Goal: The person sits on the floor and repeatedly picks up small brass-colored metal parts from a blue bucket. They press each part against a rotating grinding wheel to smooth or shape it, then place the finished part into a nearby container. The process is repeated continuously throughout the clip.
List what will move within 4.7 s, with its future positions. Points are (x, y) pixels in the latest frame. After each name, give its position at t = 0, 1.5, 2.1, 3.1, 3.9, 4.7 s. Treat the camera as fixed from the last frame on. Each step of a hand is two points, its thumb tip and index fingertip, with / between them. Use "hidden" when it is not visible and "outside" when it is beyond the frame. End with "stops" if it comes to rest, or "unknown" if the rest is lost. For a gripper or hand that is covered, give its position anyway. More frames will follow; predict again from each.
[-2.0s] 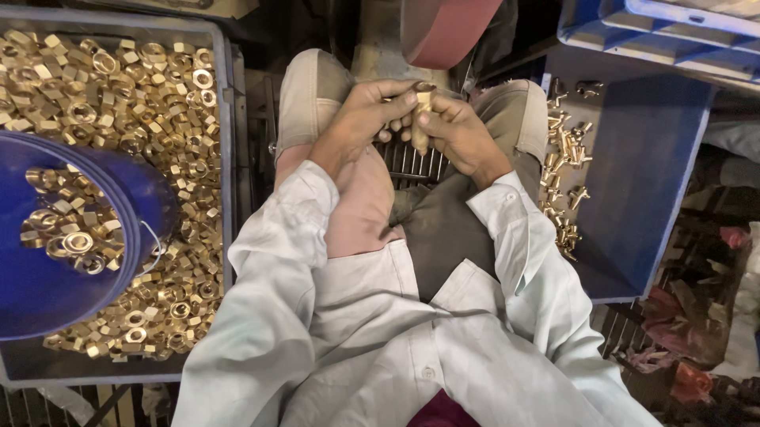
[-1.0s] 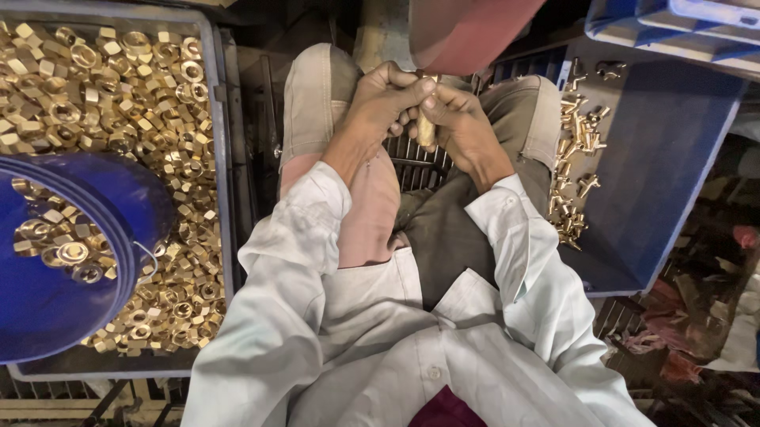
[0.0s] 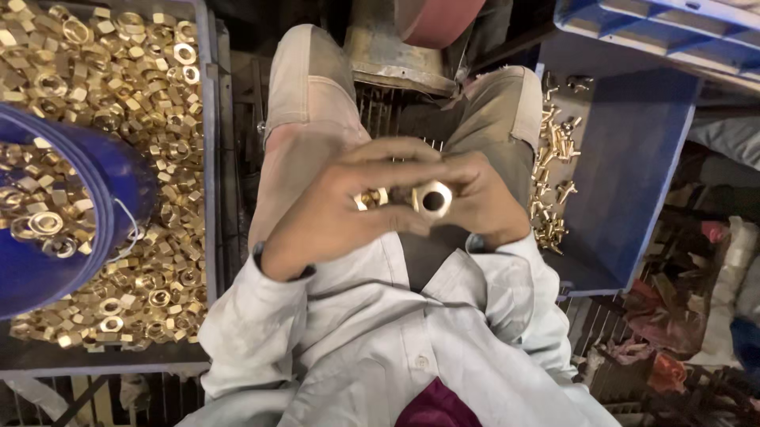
brass hex fitting on a stem: (432, 199) (392, 147) (392, 133) hidden (418, 114) (416, 98)
small bunch of brass hex nuts: (372, 198) (380, 111) hidden hidden hidden (394, 115)
left hand: (426, 232)/(448, 173) (374, 79)/(384, 75) (401, 91)/(400, 83) (412, 100)/(415, 94) (409, 97)/(418, 87) (412, 79)/(421, 83)
right hand: (419, 217)/(407, 185) (380, 153)/(377, 145) (311, 150)/(308, 145) (347, 143)/(346, 138) (414, 116)/(407, 101) (415, 90)/(404, 91)

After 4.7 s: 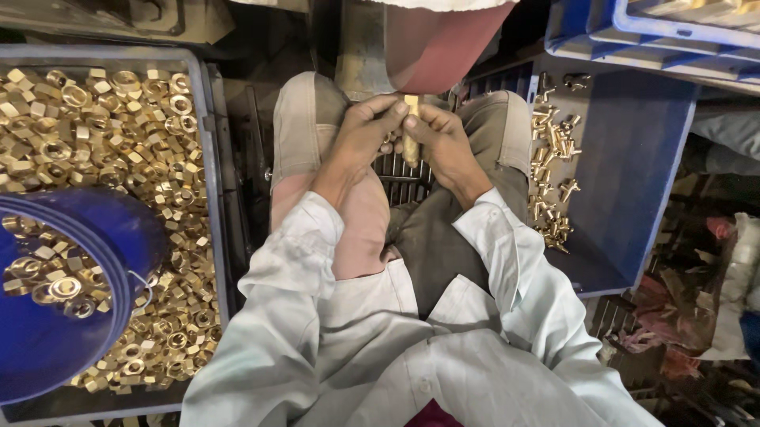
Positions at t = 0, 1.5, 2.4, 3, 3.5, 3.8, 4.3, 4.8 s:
brass hex fitting on a stem: (411, 125) (414, 134) (411, 122) (432, 172) (428, 303) (390, 297) (367, 260) (414, 201)
small bunch of brass hex nuts: (389, 142) hidden hidden (380, 185) (356, 287) (310, 306) (311, 296) (367, 229)
left hand: (405, 106)/(415, 107) (405, 127)/(414, 113) (404, 102)/(400, 104) (423, 199)/(415, 172) (433, 347)/(428, 293) (389, 337)/(376, 301) (370, 302)/(352, 253) (408, 238)/(402, 187)
right hand: (409, 117)/(398, 118) (417, 139)/(403, 139) (408, 110)/(395, 113) (429, 194)/(418, 177) (411, 299)/(400, 281) (396, 280)/(382, 262) (374, 268)/(362, 247) (407, 227)/(398, 202)

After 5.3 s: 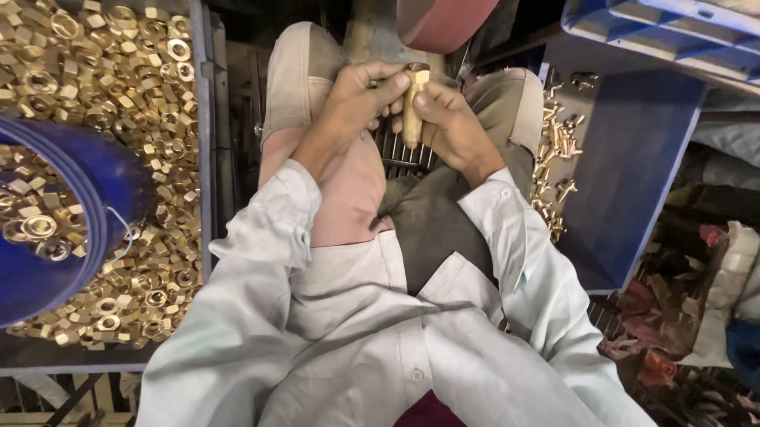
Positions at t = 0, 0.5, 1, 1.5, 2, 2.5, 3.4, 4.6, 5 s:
brass hex fitting on a stem: (414, 101) (414, 101) (411, 133) (427, 245) (401, 230) (431, 209) (393, 191) (419, 165) (416, 103)
small bunch of brass hex nuts: (371, 153) (372, 134) (373, 118) (354, 205) (315, 252) (291, 249) hidden hidden hidden
left hand: (405, 81)/(414, 78) (411, 73)/(410, 78) (409, 118)/(402, 103) (438, 297)/(440, 210) (387, 256)/(418, 240) (378, 280)/(333, 219) (210, 212)/(211, 199) (419, 146)/(431, 109) (405, 90)/(422, 79)
right hand: (419, 93)/(400, 98) (419, 84)/(404, 94) (419, 129)/(401, 120) (406, 249)/(403, 226) (384, 238)/(383, 213) (401, 237)/(396, 200) (393, 195)/(384, 182) (412, 166)/(407, 150) (414, 111)/(401, 106)

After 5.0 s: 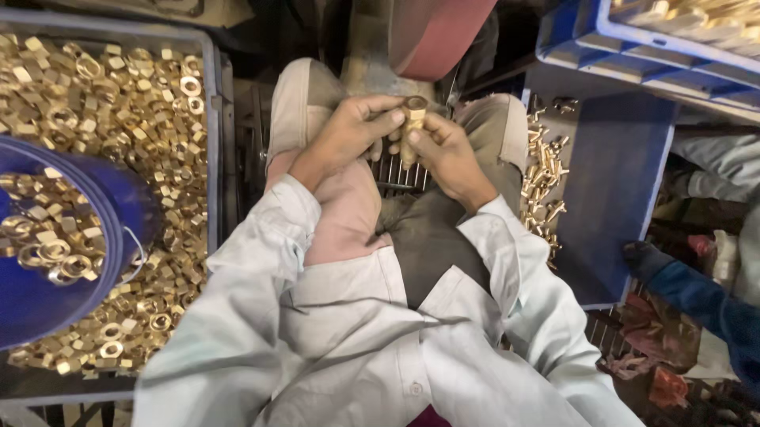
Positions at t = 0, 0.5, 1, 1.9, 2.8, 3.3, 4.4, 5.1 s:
brass hex fitting on a stem: (413, 125) (408, 117) (406, 112) (412, 140) (407, 124) (410, 117) (403, 126) (432, 263)
left hand: (402, 112)/(418, 103) (398, 92)/(412, 97) (402, 88)/(408, 96) (399, 128)/(400, 121) (399, 114)/(412, 102) (403, 95)/(411, 99) (403, 109)/(390, 111) (423, 297)/(431, 222)
right hand: (411, 132)/(399, 128) (407, 108)/(397, 115) (406, 100)/(393, 102) (417, 149)/(398, 141) (408, 130)/(397, 133) (410, 109)/(398, 114) (404, 122)/(388, 120) (419, 276)/(401, 251)

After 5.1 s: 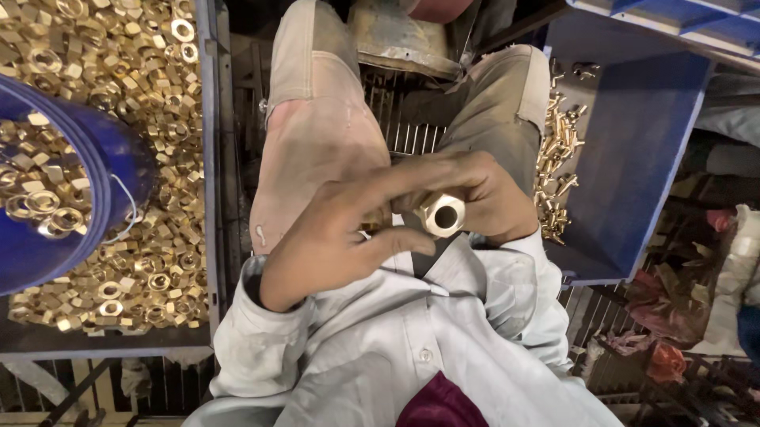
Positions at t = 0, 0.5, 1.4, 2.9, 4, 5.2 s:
brass hex fitting on a stem: (444, 215) (425, 195) (416, 73) (442, 145) (404, 144) (424, 109)
brass hex nut: (369, 228) (357, 215) hidden (362, 162) hidden hidden
left hand: (433, 249)/(447, 165) (418, 226)/(425, 160) (414, 78)/(422, 48) (422, 188)/(407, 91) (57, 171)/(50, 157) (397, 97)/(412, 78)
right hand: (428, 230)/(410, 204) (414, 217)/(391, 189) (413, 90)/(401, 72) (418, 172)/(411, 141) (396, 148)/(393, 133) (417, 127)/(413, 98)

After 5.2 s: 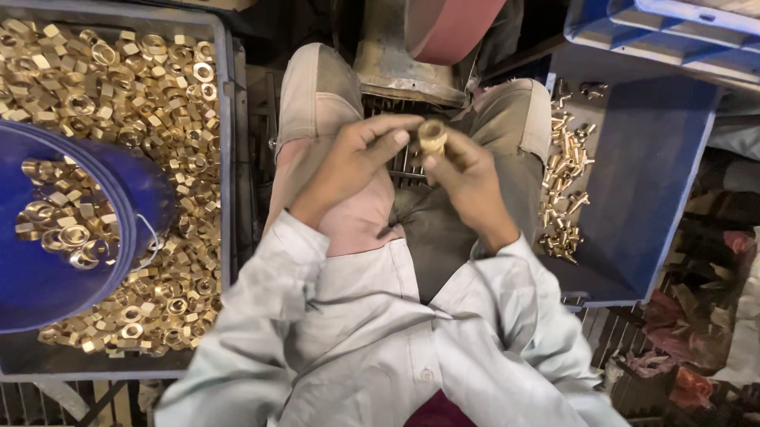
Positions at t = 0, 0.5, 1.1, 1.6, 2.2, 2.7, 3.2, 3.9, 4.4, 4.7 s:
brass hex fitting on a stem: (432, 142) (424, 114) (423, 102) (422, 98) (429, 126) (425, 117) (423, 108) (423, 102) (425, 104) (428, 116)
left hand: (406, 134)/(420, 115) (412, 89)/(424, 89) (419, 77)/(422, 84) (418, 76)/(417, 78) (414, 111)/(427, 90) (412, 106)/(422, 94) (412, 84)/(422, 88) (418, 76)/(419, 81) (420, 80)/(417, 83) (412, 101)/(412, 89)
right hand: (426, 160)/(422, 132) (422, 109)/(412, 107) (421, 91)/(412, 93) (420, 86)/(408, 87) (437, 130)/(417, 127) (429, 119)/(413, 117) (426, 101)/(414, 103) (424, 92)/(411, 95) (423, 92)/(409, 93) (430, 123)/(414, 112)

